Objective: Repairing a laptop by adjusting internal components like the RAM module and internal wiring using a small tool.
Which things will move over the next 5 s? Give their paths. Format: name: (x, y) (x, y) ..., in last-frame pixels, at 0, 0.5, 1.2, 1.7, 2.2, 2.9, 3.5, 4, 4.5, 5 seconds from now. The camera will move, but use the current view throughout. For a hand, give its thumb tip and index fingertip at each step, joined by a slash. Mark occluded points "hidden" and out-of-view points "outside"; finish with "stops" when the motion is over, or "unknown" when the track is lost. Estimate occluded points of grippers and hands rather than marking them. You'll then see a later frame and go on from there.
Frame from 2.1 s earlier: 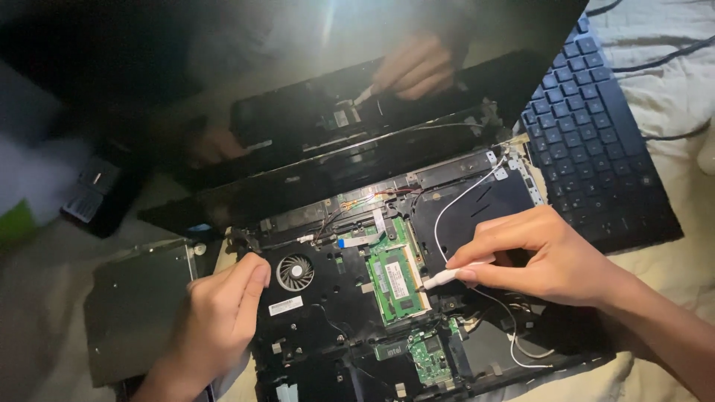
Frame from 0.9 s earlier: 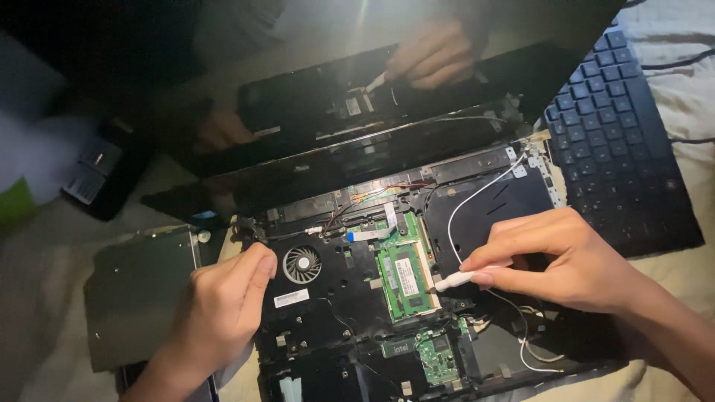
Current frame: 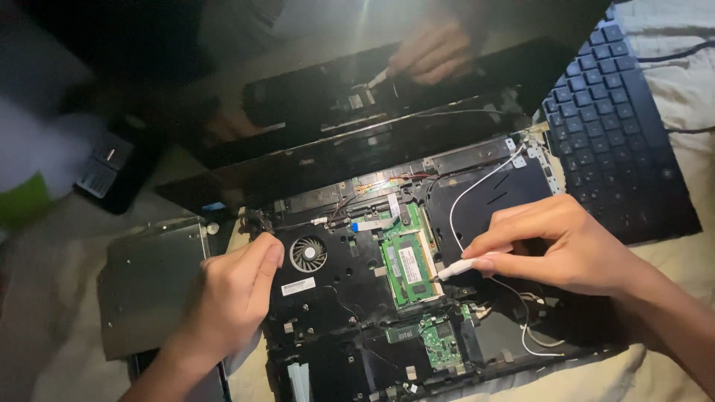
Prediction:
small white screwdriver: (469, 264) (470, 264) (471, 268) (469, 269) (471, 269) (472, 269) (472, 271) (468, 263) (468, 252) (468, 247)
right hand: (477, 266)/(465, 263) (478, 268)/(465, 265) (477, 271)/(465, 268) (476, 274)/(465, 269) (478, 272)/(465, 269) (476, 271)/(467, 268) (478, 276)/(465, 270) (477, 266)/(466, 264) (478, 255)/(465, 252) (477, 253)/(467, 248)

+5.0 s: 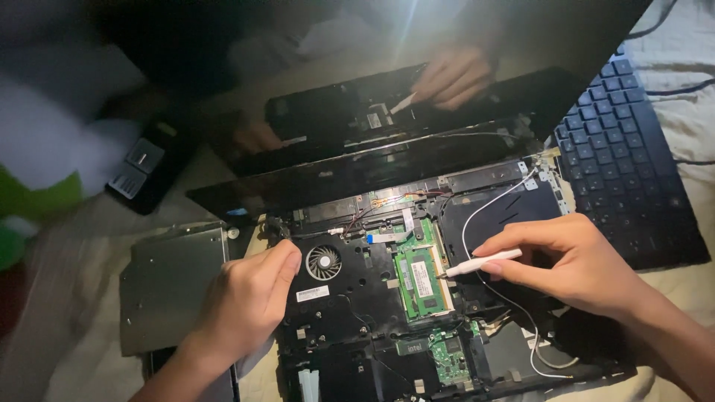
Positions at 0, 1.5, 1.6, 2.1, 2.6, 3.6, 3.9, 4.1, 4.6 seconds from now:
small white screwdriver: (480, 264) (460, 223) (442, 221) (436, 223) stops
right hand: (489, 270)/(479, 264) (449, 227)/(453, 231) (435, 220)/(440, 223) (432, 225)/(436, 229) stops

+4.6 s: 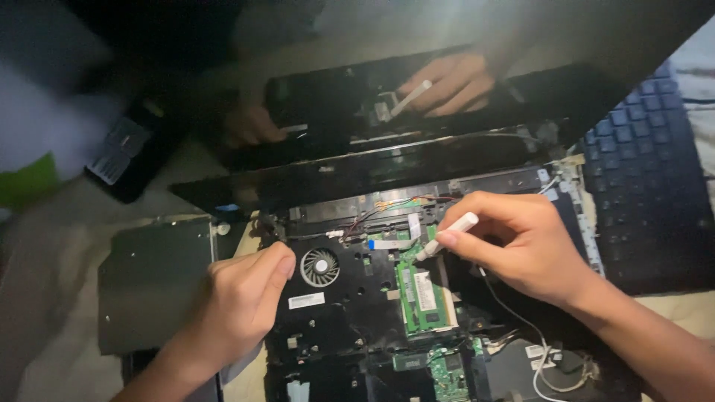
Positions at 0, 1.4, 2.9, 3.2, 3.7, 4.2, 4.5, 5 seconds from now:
small white screwdriver: (446, 238) (447, 241) (449, 243) (443, 244) (448, 239) (451, 236) (450, 237) (467, 230)
right hand: (442, 237)/(443, 240) (439, 241)/(445, 245) (447, 243)/(450, 247) (440, 244)/(444, 248) (445, 237)/(447, 238) (449, 234)/(449, 237) (450, 235)/(449, 240) (463, 220)/(468, 233)

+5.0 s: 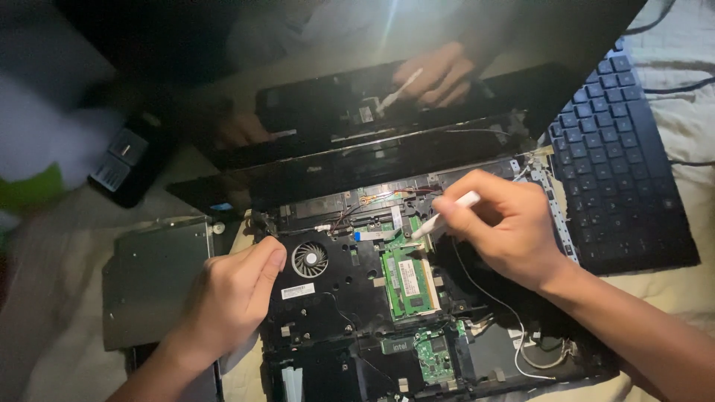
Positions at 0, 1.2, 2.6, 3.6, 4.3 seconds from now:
small white screwdriver: (444, 216) (452, 210) (442, 224) (428, 230) (434, 235)
right hand: (439, 206)/(445, 218) (447, 193)/(453, 208) (432, 214)/(444, 225) (423, 227)/(423, 229) (412, 246)/(425, 237)

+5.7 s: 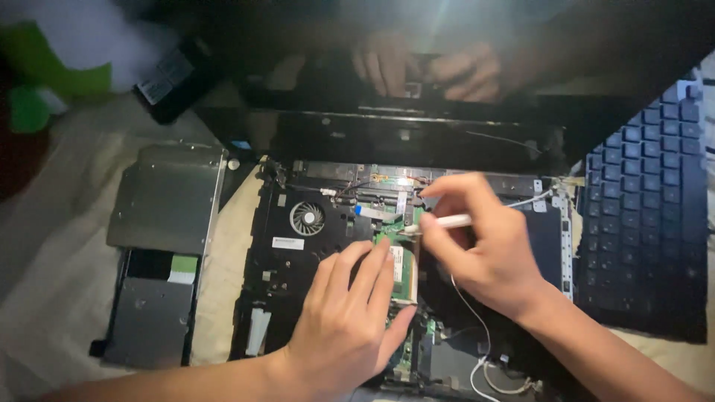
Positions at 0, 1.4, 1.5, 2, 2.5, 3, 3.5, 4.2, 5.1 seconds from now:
small white screwdriver: (440, 223) (449, 220) (449, 221) (447, 221) (440, 223) (449, 225) (445, 225) (442, 225) (426, 223)
left hand: (413, 301)/(389, 256) (412, 318)/(405, 264) (412, 314)/(404, 264) (409, 322)/(417, 275) (405, 322)/(417, 278) (413, 328)/(413, 277) (411, 322)/(407, 263) stops
right hand: (424, 221)/(429, 198) (440, 218)/(441, 207) (440, 218)/(441, 207) (436, 215)/(437, 206) (430, 218)/(432, 209) (435, 224)/(444, 195) (431, 232)/(440, 225) (429, 229)/(432, 196) (429, 237)/(423, 213)

